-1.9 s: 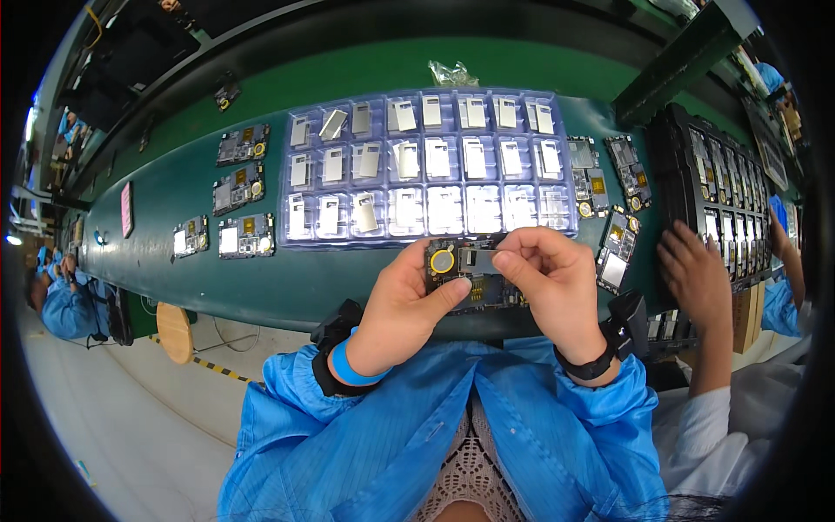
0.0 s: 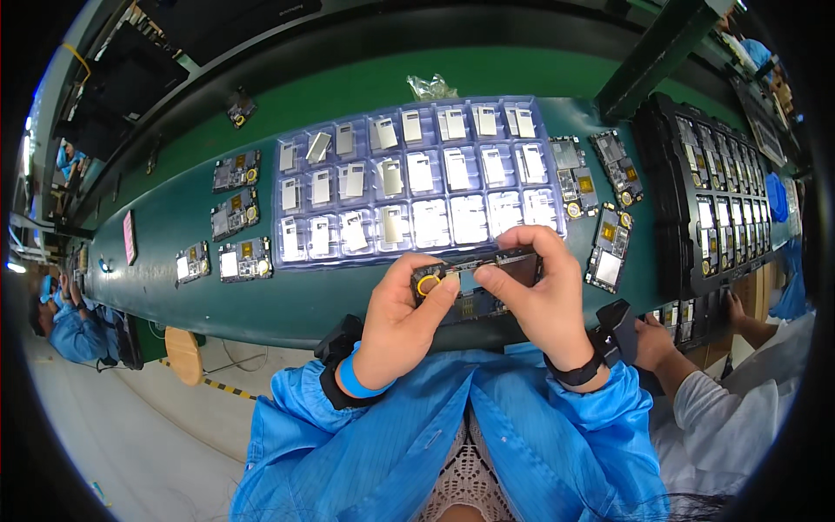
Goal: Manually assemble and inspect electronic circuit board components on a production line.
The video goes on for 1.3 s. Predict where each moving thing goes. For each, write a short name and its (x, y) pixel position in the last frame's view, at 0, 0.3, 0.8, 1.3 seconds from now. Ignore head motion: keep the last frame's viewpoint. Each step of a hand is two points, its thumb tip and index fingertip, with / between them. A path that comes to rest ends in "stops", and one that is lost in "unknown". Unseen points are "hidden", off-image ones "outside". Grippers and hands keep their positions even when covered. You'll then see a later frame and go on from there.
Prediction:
circuit board with yellow ring and metal shield: (475, 283) (477, 288) (499, 276) (537, 277)
left hand: (454, 282)/(447, 270) (454, 281)/(449, 272) (475, 263)/(469, 253) (501, 252)/(496, 233)
right hand: (485, 272)/(508, 246) (485, 270)/(507, 254) (513, 264)/(528, 241) (586, 269)/(575, 277)

